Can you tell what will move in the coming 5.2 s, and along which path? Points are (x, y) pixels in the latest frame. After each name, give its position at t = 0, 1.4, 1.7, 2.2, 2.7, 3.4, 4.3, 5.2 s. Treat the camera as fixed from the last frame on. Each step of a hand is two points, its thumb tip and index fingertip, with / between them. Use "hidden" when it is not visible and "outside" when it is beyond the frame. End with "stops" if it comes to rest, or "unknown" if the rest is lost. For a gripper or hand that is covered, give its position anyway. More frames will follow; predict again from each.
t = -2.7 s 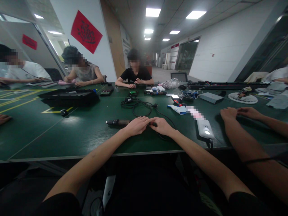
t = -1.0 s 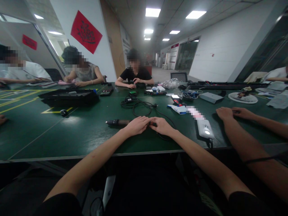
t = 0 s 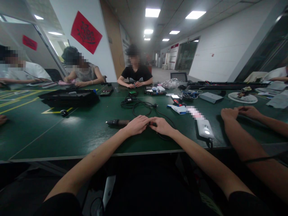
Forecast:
left hand: (147, 125)/(155, 118) (147, 125)/(154, 118) (147, 125)/(154, 118) (147, 126)/(148, 124) stops

